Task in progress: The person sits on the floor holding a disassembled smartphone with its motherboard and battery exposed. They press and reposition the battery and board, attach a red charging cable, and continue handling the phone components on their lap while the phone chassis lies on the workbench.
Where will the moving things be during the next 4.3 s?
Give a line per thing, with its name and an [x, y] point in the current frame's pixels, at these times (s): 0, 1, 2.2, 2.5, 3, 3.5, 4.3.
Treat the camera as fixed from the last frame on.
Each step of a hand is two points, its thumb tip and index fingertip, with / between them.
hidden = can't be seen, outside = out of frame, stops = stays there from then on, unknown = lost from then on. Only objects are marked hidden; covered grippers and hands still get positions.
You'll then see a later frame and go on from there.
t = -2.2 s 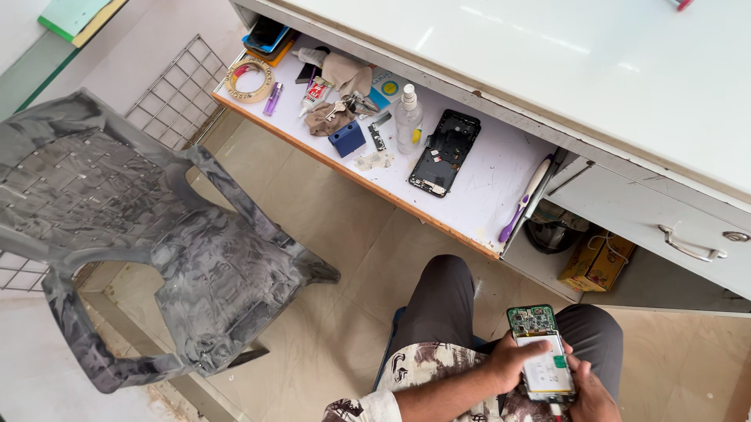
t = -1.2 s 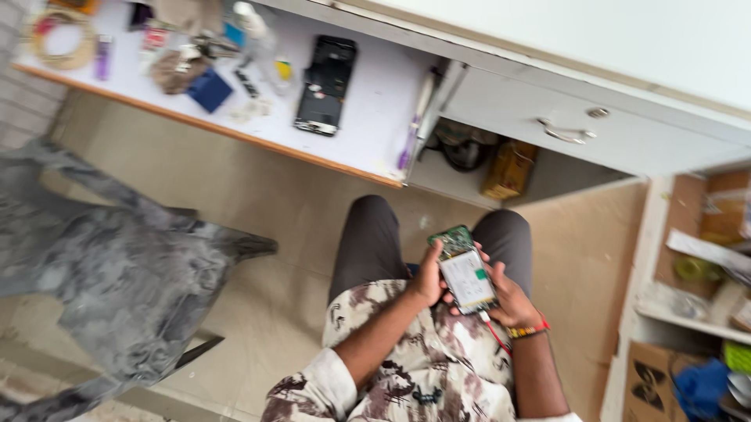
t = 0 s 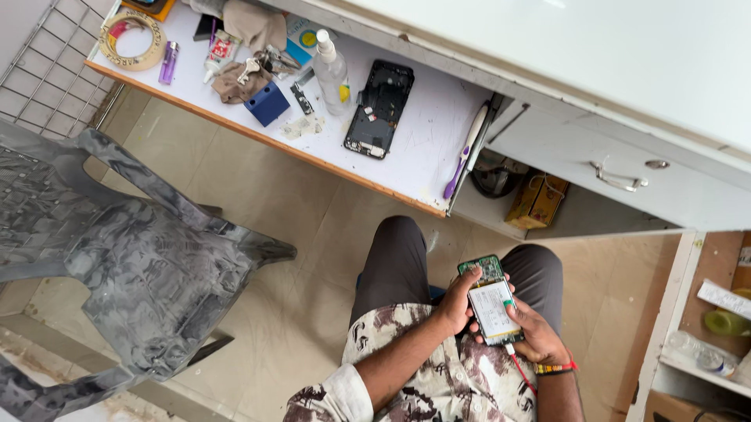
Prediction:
opened smartphone with exposed board and battery: [490, 301] [493, 304] [498, 304] [499, 303] [507, 295] [508, 292] [511, 291]
small black phone component strip: [302, 97] [302, 97] [300, 96] [297, 121] [508, 335] [514, 334] [519, 333]
left hand: [474, 269]/[503, 278] [477, 272]/[503, 271] [313, 103]/[297, 109] [304, 132]/[290, 134] [491, 341]/[489, 326] [500, 344]/[501, 326] [502, 343]/[502, 326]
right hand: [508, 304]/[481, 295] [508, 311]/[482, 296] [510, 316]/[487, 296] [536, 312]/[488, 294] [556, 295]/[495, 285] [558, 294]/[497, 281] [563, 294]/[501, 279]

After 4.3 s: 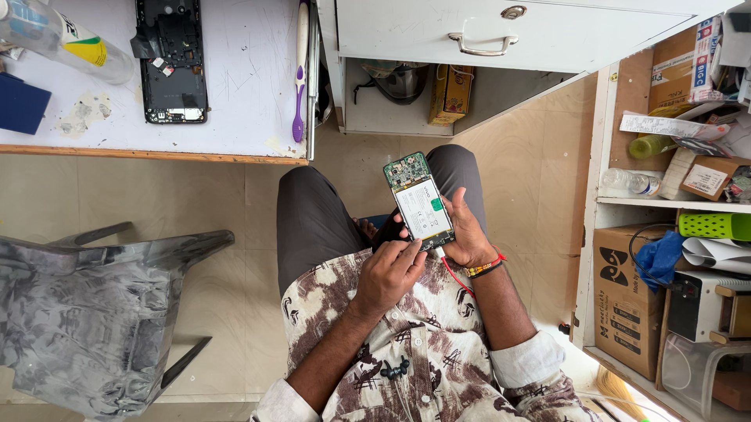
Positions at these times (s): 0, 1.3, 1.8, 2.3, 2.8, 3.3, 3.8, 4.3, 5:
opened smartphone with exposed board and battery: [419, 202] [420, 201] [419, 202] [419, 202] [422, 198] [422, 196] [423, 196] [424, 200] [376, 218]
small black phone component strip: [435, 241] [437, 240] [436, 241] [436, 241] [368, 219] outside [82, 104] stops
left hand: [424, 256]/[419, 240] [425, 255]/[420, 237] [425, 256]/[419, 236] [425, 256]/[421, 239] [365, 227]/[356, 217] [19, 154]/[3, 152] [145, 148]/[135, 158] [374, 198]/[378, 187] [343, 194]/[385, 181]
right hand: [466, 186]/[407, 192] [468, 187]/[409, 191] [467, 187]/[408, 190] [466, 187]/[409, 190] [464, 181]/[410, 190] [462, 176]/[408, 187] [464, 179]/[409, 188] [468, 194]/[413, 190] [374, 256]/[386, 206]

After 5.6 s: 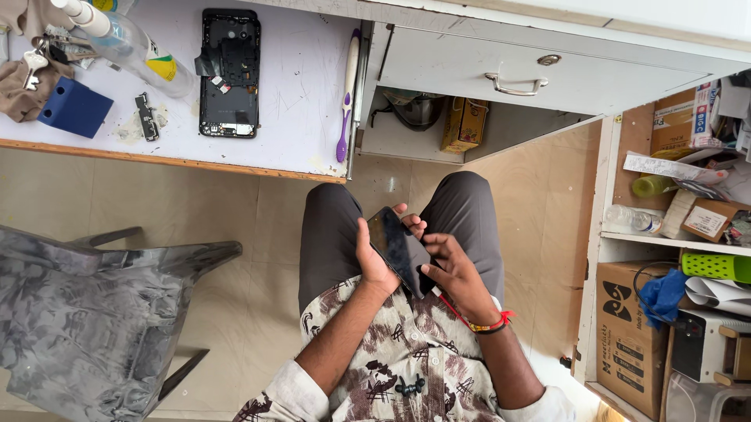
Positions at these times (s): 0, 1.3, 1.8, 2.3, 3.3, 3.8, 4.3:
opened smartphone with exposed board and battery: [402, 252] [436, 325] [419, 272] [416, 271] [419, 254] stops
red charging cable: [451, 308] hidden [507, 330] hidden hidden hidden hidden
left hand: [358, 216]/[403, 208] [428, 344]/[437, 318] [398, 274]/[392, 227] [374, 247]/[404, 215] [392, 234]/[411, 216] stops
right hand: [421, 269]/[420, 240] [480, 324]/[471, 308] [440, 294]/[438, 278] [431, 277]/[433, 265] [436, 264]/[436, 259] stops

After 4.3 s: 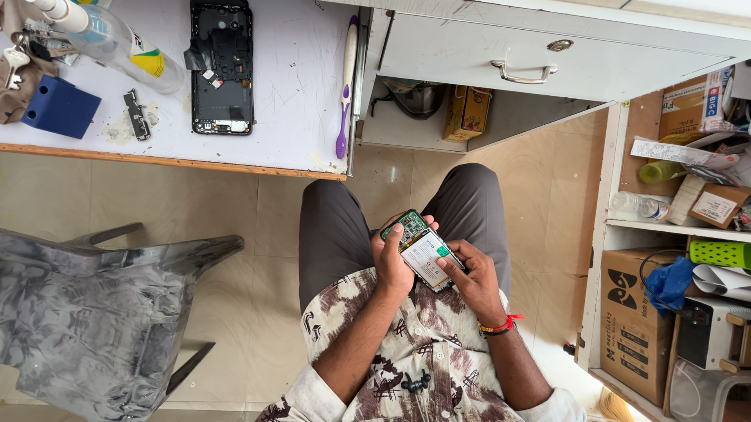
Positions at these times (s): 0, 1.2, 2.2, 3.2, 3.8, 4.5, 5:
opened smartphone with exposed board and battery: [421, 250] [431, 255] [436, 255] stops
red charging cable: hidden [468, 302] [472, 307] [480, 312] stops
left hand: [399, 225]/[416, 215] [411, 226]/[421, 223] [422, 232]/[427, 221] [433, 234]/[443, 218] stops
right hand: [439, 259]/[440, 254] [427, 210]/[426, 208] [432, 217]/[429, 208] [490, 193]/[445, 202] [491, 191]/[445, 200] [484, 194]/[444, 203] [484, 193]/[444, 202]

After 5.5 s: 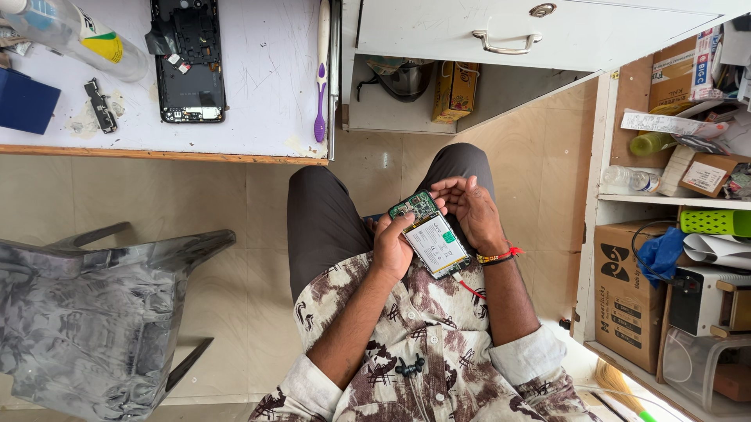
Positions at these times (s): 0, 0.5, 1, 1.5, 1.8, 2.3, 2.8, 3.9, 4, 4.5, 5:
left hand: [413, 214]/[427, 197] [416, 216]/[428, 199] [426, 218]/[424, 202] [425, 219]/[423, 201] [424, 218]/[422, 206] [417, 216]/[423, 200] [402, 215]/[423, 196] [402, 212]/[422, 196] [401, 211]/[423, 196] [398, 211]/[421, 196] [405, 223]/[422, 196]

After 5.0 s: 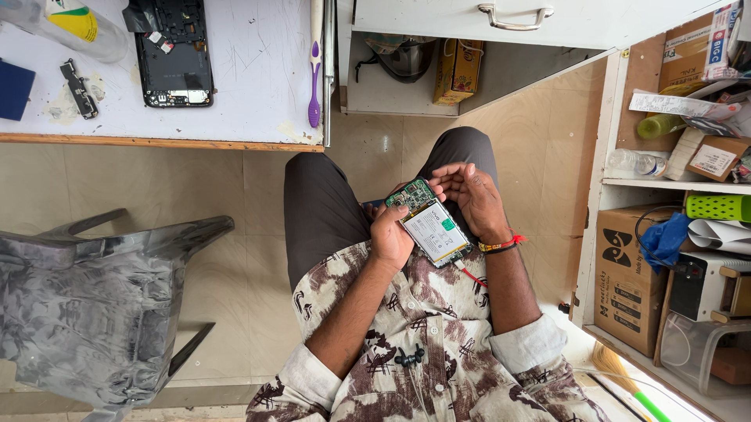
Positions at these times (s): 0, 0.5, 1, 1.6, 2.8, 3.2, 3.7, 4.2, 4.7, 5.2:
opened smartphone with exposed board and battery: [428, 223] [426, 217] [432, 213] [429, 211] [427, 211] [425, 205] stops
red charging cable: [473, 278] [477, 279] [492, 282] [494, 277] hidden hidden hidden hidden hidden hidden
left hand: [404, 209]/[422, 181] [402, 193]/[417, 167] [417, 180]/[429, 167] [425, 187]/[436, 169] [417, 221]/[436, 179] [413, 215]/[431, 175] [414, 210]/[425, 191] [404, 197]/[418, 188] stops
right hand: [471, 151]/[430, 164] [425, 173]/[410, 175] [405, 206]/[406, 189] [412, 226]/[412, 203] [423, 248]/[447, 189] [426, 240]/[443, 180] [426, 239]/[445, 180] [426, 239]/[444, 179] [426, 238]/[442, 178] [425, 238]/[438, 183]

